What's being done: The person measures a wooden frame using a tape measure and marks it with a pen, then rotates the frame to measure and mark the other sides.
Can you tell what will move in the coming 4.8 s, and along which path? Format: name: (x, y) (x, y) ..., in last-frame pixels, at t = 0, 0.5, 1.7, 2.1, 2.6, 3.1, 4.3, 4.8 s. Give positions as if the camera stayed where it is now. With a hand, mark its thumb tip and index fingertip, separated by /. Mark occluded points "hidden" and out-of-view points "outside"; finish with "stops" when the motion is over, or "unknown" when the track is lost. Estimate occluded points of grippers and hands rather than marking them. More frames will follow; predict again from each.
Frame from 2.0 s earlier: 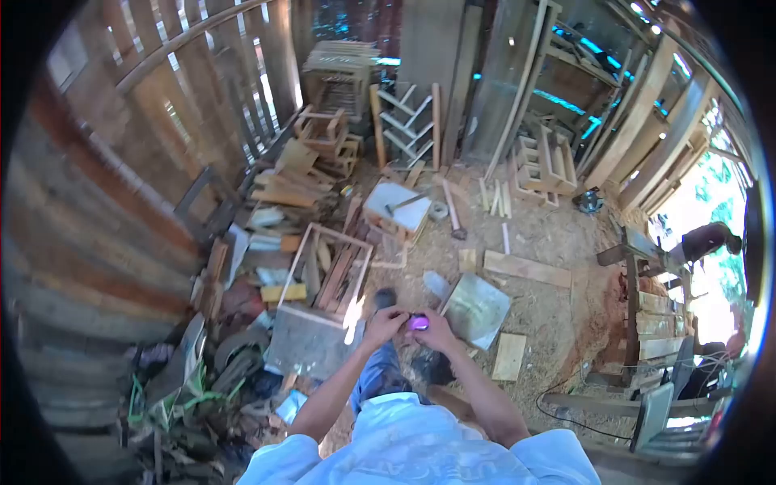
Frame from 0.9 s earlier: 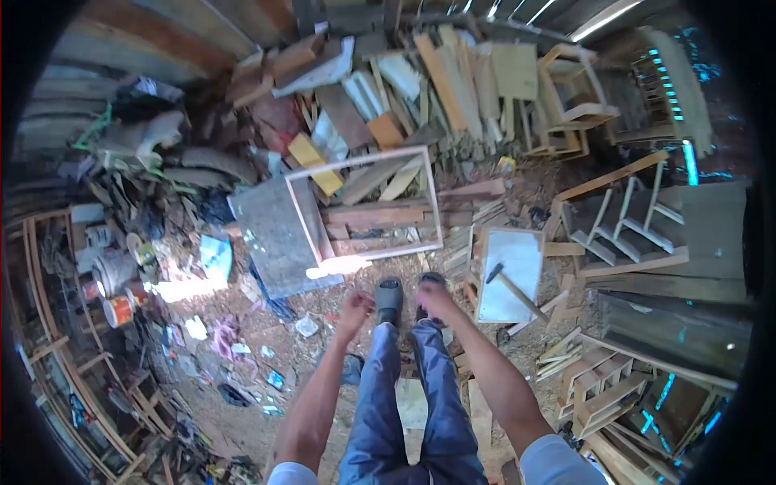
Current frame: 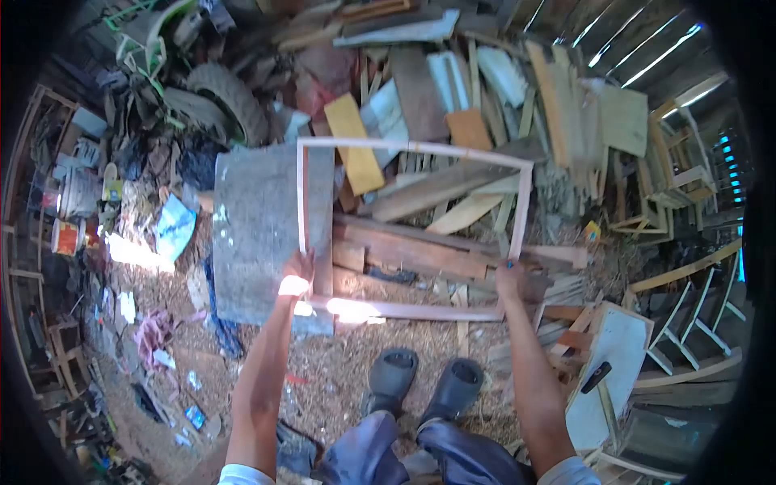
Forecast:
rectangular pale wooden frame: (410, 230) (418, 256) (415, 248) stops
pink and blue tape measure: (509, 266) (505, 273) (461, 201) (464, 186) (438, 184) (437, 179) (444, 171) (436, 172)
left hand: (309, 250)/(305, 256) (326, 280)/(318, 275) (352, 187)/(347, 178) (300, 179)/(291, 169) (312, 182)/(302, 169) (304, 177)/(301, 163) (318, 180)/(307, 159) (319, 182)/(314, 164)
right hand: (505, 258)/(506, 263) (498, 272)/(502, 266) (447, 206)/(458, 204) (448, 188)/(462, 186) (429, 189)/(442, 187) (427, 183)/(441, 180) (434, 178)/(446, 174) (426, 179)/(440, 177)

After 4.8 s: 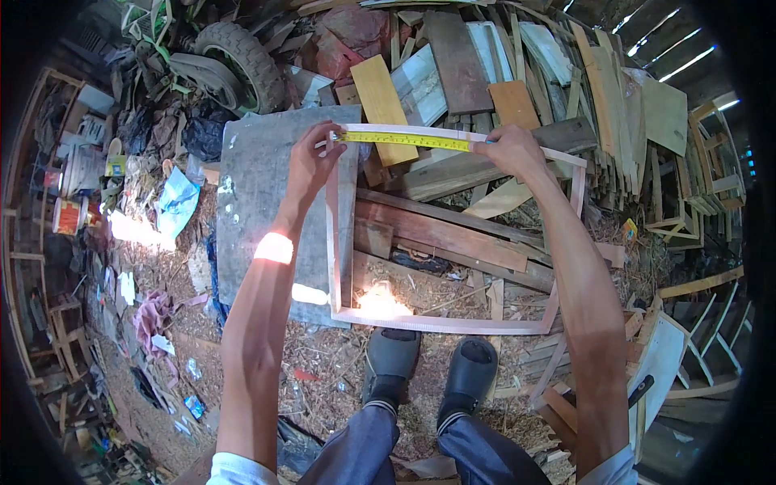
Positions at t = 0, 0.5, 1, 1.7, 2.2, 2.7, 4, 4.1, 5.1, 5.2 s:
rectangular pale wooden frame: (452, 230) (452, 230) (453, 231) (455, 233) (467, 227) stops
pink and blue tape measure: (487, 144) (486, 142) (487, 143) (559, 164) (598, 181) (597, 173) stops
right hand: (476, 150)/(489, 150) (476, 145)/(497, 148) (478, 147)/(499, 148) (549, 164)/(570, 162) (590, 181)/(599, 175) (590, 177)/(599, 171) stops

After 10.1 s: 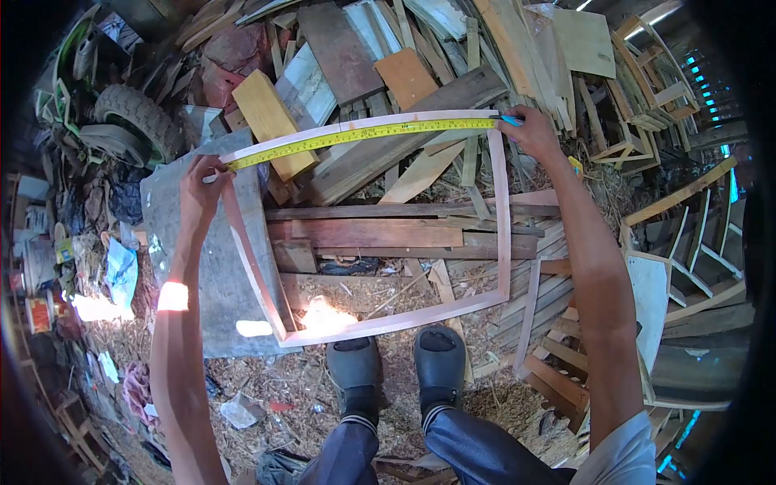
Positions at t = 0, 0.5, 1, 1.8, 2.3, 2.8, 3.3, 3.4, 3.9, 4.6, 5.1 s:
rectangular pale wooden frame: (371, 224) (372, 225) (372, 223) (377, 228) hidden hidden (642, 474) (611, 471) outside outside (337, 375)
pink and blue tape measure: (510, 121) (510, 121) (510, 122) (608, 160) hidden hidden hidden hidden (729, 356) (674, 370) (702, 367)
left hand: (228, 176)/(222, 168) (228, 174)/(221, 155) (230, 174)/(225, 153) (150, 214)/(141, 180) unknown
right hand: (499, 124)/(508, 117) (499, 124)/(509, 117) (499, 125)/(507, 113) (587, 159)/(584, 132) unknown

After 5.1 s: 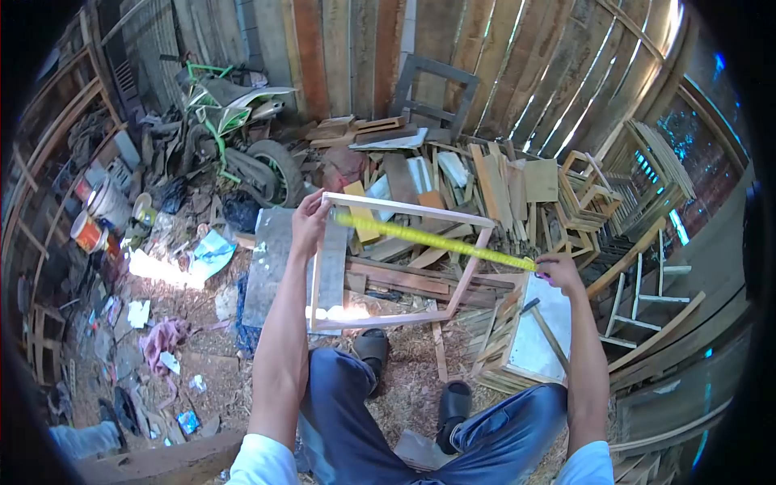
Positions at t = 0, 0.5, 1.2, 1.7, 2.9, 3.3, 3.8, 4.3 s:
pink and blue tape measure: (543, 269) (531, 250) (464, 231) (460, 235) (409, 252) (409, 273) (420, 319) (420, 319)
left hand: (327, 200)/(325, 189) (325, 187)/(333, 185) (322, 223)/(315, 212) (324, 229)/(316, 220) (390, 246)/(389, 245) (401, 260)/(403, 266) (410, 292)/(407, 292) (497, 257)/(495, 253)
right hand: (541, 270)/(537, 264) (526, 246)/(524, 242) (458, 229)/(456, 225) (456, 230)/(455, 228) (403, 256)/(408, 246) (412, 252)/(405, 266) (436, 287)/(436, 292) (556, 276)/(561, 274)

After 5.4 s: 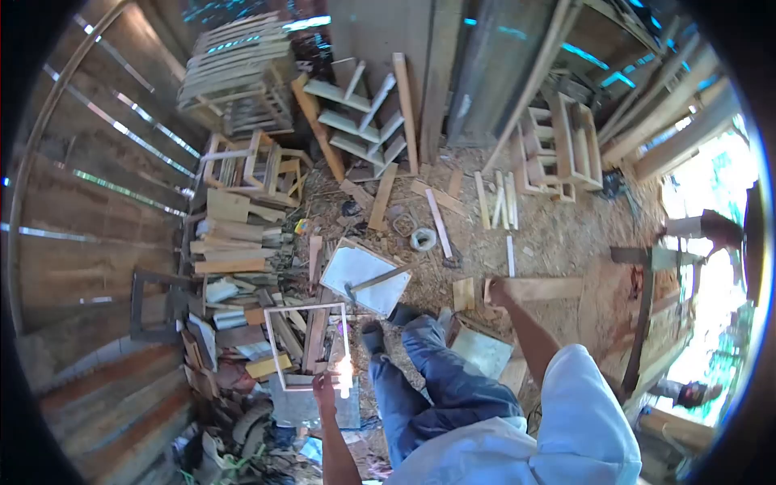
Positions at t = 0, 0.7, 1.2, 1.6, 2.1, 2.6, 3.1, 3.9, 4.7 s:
left hand: (327, 373)/(321, 373) (308, 375)/(311, 373) (351, 386)/(349, 383) (388, 380)/(372, 367) (361, 399)/(362, 397) (354, 389)/(347, 388) (391, 377)/(365, 381) (405, 380)/(377, 375) (393, 375)/(389, 373)
right hand: (488, 289)/(488, 286) (494, 371)/(516, 363) (512, 349)/(519, 338) (513, 324)/(517, 311) (500, 336)/(504, 323) (518, 332)/(528, 312) (501, 262)/(509, 242) (456, 243)/(455, 229) (547, 324)/(554, 317)

